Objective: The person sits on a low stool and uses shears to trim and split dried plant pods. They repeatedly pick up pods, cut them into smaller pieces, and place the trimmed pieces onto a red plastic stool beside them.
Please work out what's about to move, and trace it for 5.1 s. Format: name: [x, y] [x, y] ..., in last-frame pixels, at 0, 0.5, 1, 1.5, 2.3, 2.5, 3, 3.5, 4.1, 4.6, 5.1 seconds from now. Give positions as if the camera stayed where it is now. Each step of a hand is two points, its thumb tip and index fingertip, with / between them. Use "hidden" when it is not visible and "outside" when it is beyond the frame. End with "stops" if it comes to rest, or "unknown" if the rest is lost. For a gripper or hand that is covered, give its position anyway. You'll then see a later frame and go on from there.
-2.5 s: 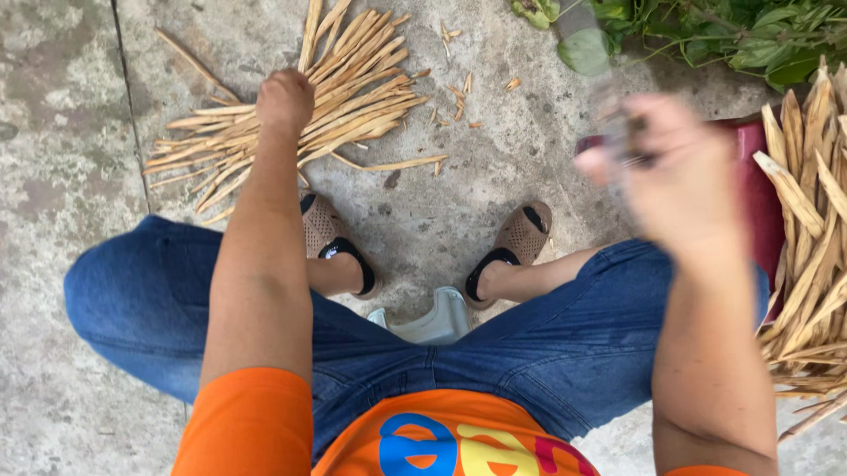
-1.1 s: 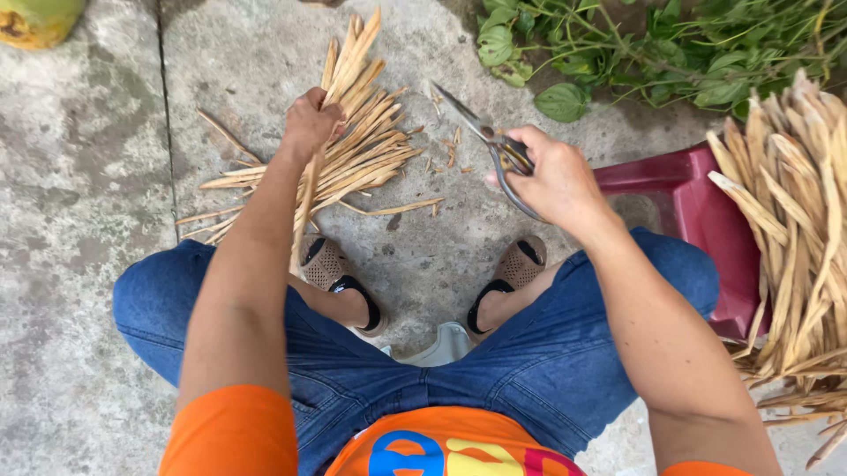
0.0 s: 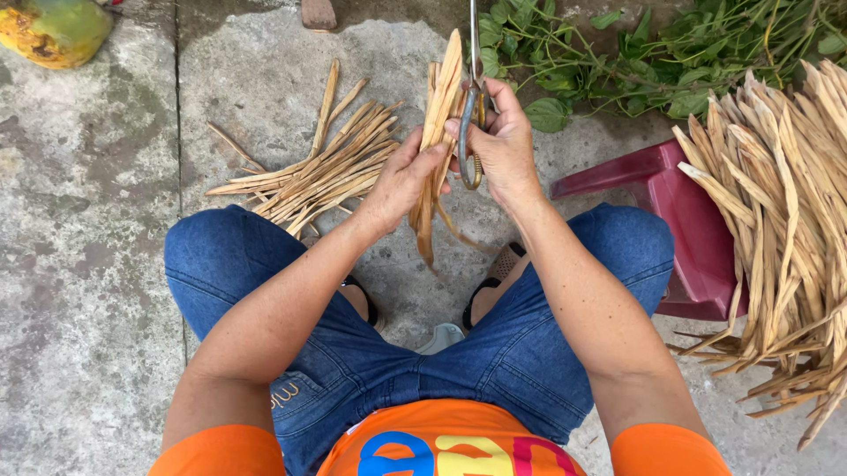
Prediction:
metal shears: [474, 87] [478, 84] [490, 79] [455, 96] [424, 125] [422, 127] [430, 119] [454, 105] [474, 96] [493, 83] [484, 79]
bunch of broad dried pods: [434, 143] [422, 142] [419, 146] [388, 144] [385, 147] [383, 148] [390, 144] [396, 147] [403, 141] [431, 147] [419, 142]
left hand: [442, 146]/[452, 127] [443, 144]/[440, 139] [445, 150]/[443, 138] [402, 110]/[399, 110] [390, 106]/[393, 106] [389, 107]/[392, 108] [401, 112]/[405, 115] [412, 122]/[414, 125] [426, 132]/[432, 128] [446, 150]/[451, 147] [411, 125]/[424, 135]
right hand: [451, 121]/[468, 87] [456, 116]/[473, 81] [457, 116]/[478, 75] [430, 142]/[456, 87] [407, 173]/[432, 120] [406, 175]/[433, 122] [414, 165]/[438, 119] [423, 149]/[438, 104] [439, 130]/[462, 90] [450, 114]/[472, 84] [453, 128]/[455, 79]

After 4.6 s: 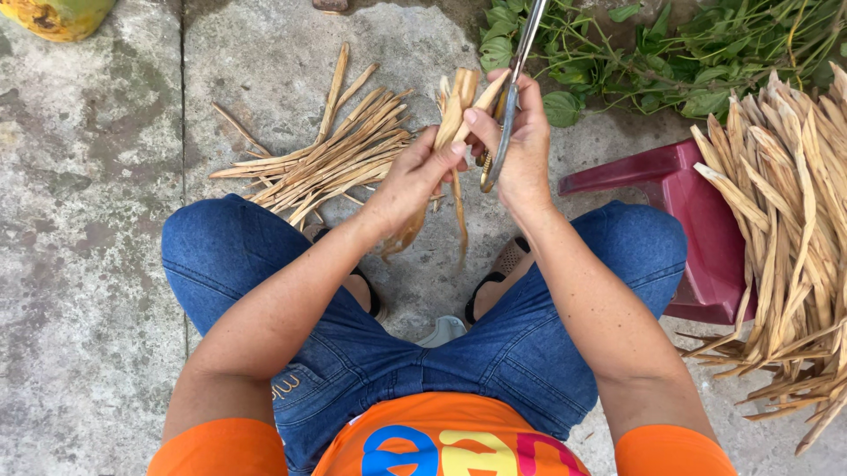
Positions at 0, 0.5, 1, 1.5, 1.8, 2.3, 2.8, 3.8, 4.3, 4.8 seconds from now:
metal shears: [513, 79] [505, 75] [504, 73] [498, 81] [497, 83] [509, 80] [510, 83] [450, 124] [454, 122] [468, 116]
bunch of broad dried pods: [446, 143] [435, 138] [441, 153] [446, 157] [446, 159] [435, 152] [426, 139] [409, 131] stops
left hand: [462, 147]/[466, 144] [427, 121]/[439, 130] [452, 142]/[458, 132] [462, 161]/[469, 137] [463, 164]/[471, 154] [428, 121]/[447, 138] [445, 132]/[441, 132] [414, 102]/[417, 107] [422, 112]/[424, 117] [425, 115]/[428, 120]
right hand: [468, 110]/[492, 79] [470, 125]/[475, 74] [474, 110]/[504, 64] [458, 122]/[498, 75] [458, 126]/[498, 79] [471, 113]/[492, 78] [473, 111]/[500, 71] [427, 166]/[457, 124] [425, 165]/[455, 118] [442, 150]/[458, 130]

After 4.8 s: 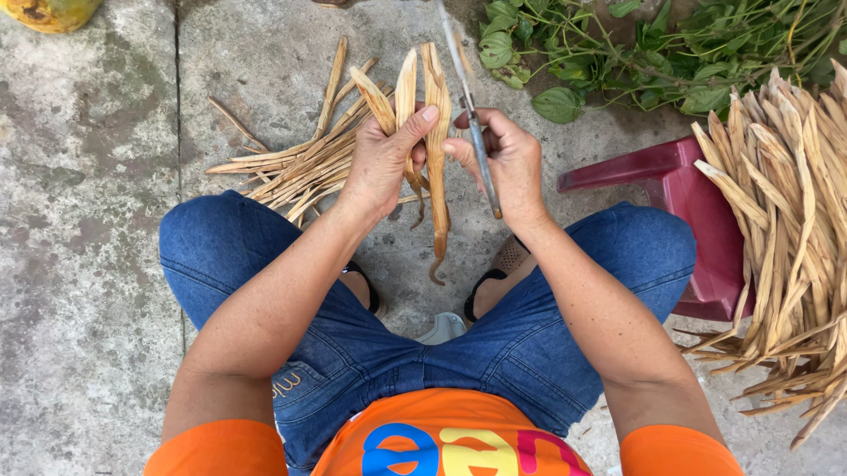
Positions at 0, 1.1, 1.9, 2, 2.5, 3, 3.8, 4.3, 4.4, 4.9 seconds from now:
metal shears: [471, 112] [447, 117] [451, 115] [451, 115] [454, 114] [496, 102] [474, 125] [489, 128] [494, 129] [517, 132]
bunch of broad dried pods: [416, 132] [411, 127] [414, 129] [414, 130] [415, 132] [415, 126] [428, 125] [445, 126] [449, 126] [473, 131]
left hand: [428, 111]/[430, 117] [416, 103]/[416, 102] [424, 107]/[425, 108] [425, 108]/[427, 111] [427, 111]/[430, 112] [422, 110]/[426, 107] [434, 103]/[438, 106] [455, 103]/[461, 111] [459, 105]/[464, 112] [485, 113]/[487, 118]
right hand: [444, 147]/[461, 127] [423, 172]/[462, 107] [423, 166]/[466, 107] [424, 166]/[465, 105] [430, 164]/[468, 109] [454, 132]/[487, 91] [440, 182]/[490, 112] [455, 184]/[506, 120] [458, 181]/[508, 122] [480, 180]/[533, 127]

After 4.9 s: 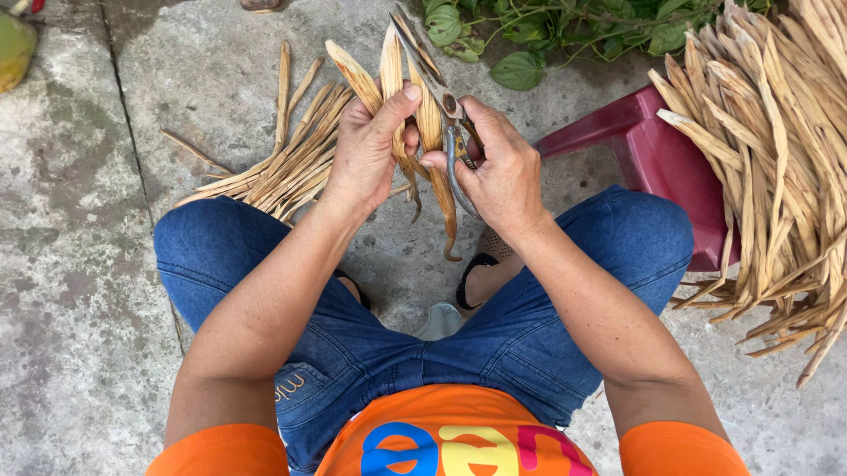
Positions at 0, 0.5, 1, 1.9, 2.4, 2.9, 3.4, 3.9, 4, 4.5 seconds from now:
metal shears: [450, 106] [475, 102] [520, 92] [476, 114] [477, 118] [480, 113] [501, 103] [500, 107] [503, 104] [497, 89]
bunch of broad dried pods: [404, 112] [433, 113] [448, 116] [424, 102] [420, 98] [431, 107] [431, 115] [411, 115] [410, 115] [429, 114]
left hand: [411, 91]/[416, 96] [442, 95]/[447, 104] [459, 101]/[464, 105] [441, 79]/[441, 76] [436, 77]/[436, 79] [445, 89]/[449, 93] [448, 97]/[449, 99] [436, 96]/[429, 92] [433, 94]/[427, 90] [447, 100]/[450, 95]
right hand: [422, 162]/[465, 97] [444, 152]/[485, 96] [475, 128]/[498, 83] [452, 158]/[472, 106] [446, 159]/[469, 113] [447, 150]/[473, 105] [469, 134]/[486, 100] [472, 152]/[489, 103] [477, 145]/[493, 107] [462, 125]/[484, 74]

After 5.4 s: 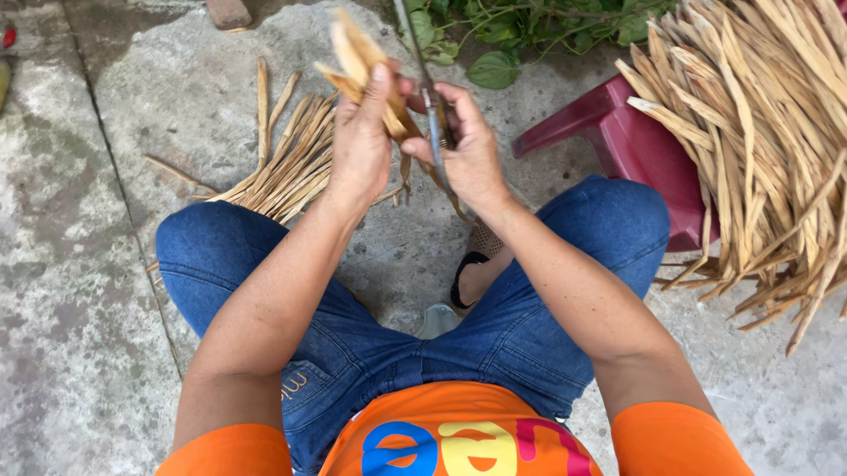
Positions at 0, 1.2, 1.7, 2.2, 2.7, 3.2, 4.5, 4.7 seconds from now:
metal shears: [430, 95] hidden hidden [638, 101] [495, 57] [486, 67] [443, 57] [449, 45]
bunch of slender dried pods: hidden hidden hidden hidden hidden [326, 159] [395, 122] [392, 117]
left hand: [377, 73]/[396, 75] [327, 90]/[326, 78] [278, 96]/[272, 84] [263, 122]/[263, 129] [296, 156]/[295, 163] [323, 163]/[308, 164] [402, 133]/[413, 123] [409, 129]/[414, 122]

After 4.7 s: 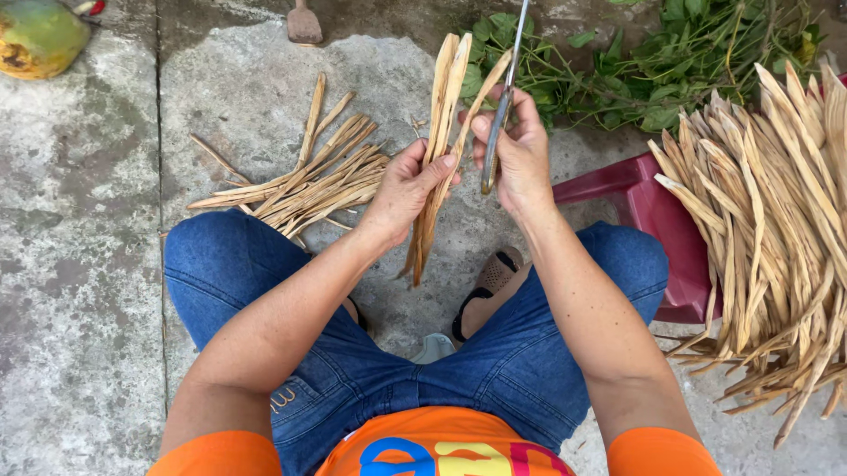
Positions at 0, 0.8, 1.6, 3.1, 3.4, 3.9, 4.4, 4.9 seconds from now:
metal shears: [506, 95] [490, 109] [459, 135] [496, 109] [460, 133] [446, 138] [463, 137] [462, 124]
bunch of slender dried pods: [439, 145] [411, 140] [419, 144] [438, 169] [422, 159] [419, 161] [418, 163] [437, 171]
left hand: [453, 159]/[457, 155] [425, 136]/[430, 136] [431, 144]/[438, 147] [445, 162]/[453, 161] [429, 148]/[435, 151] [427, 147]/[432, 145] [428, 153]/[432, 153] [449, 179]/[437, 168]
right hand: [477, 119]/[492, 94] [465, 136]/[475, 98] [435, 164]/[450, 124] [464, 137]/[475, 105] [433, 166]/[460, 125] [423, 177]/[451, 137] [439, 163]/[455, 134] [430, 153]/[462, 109]

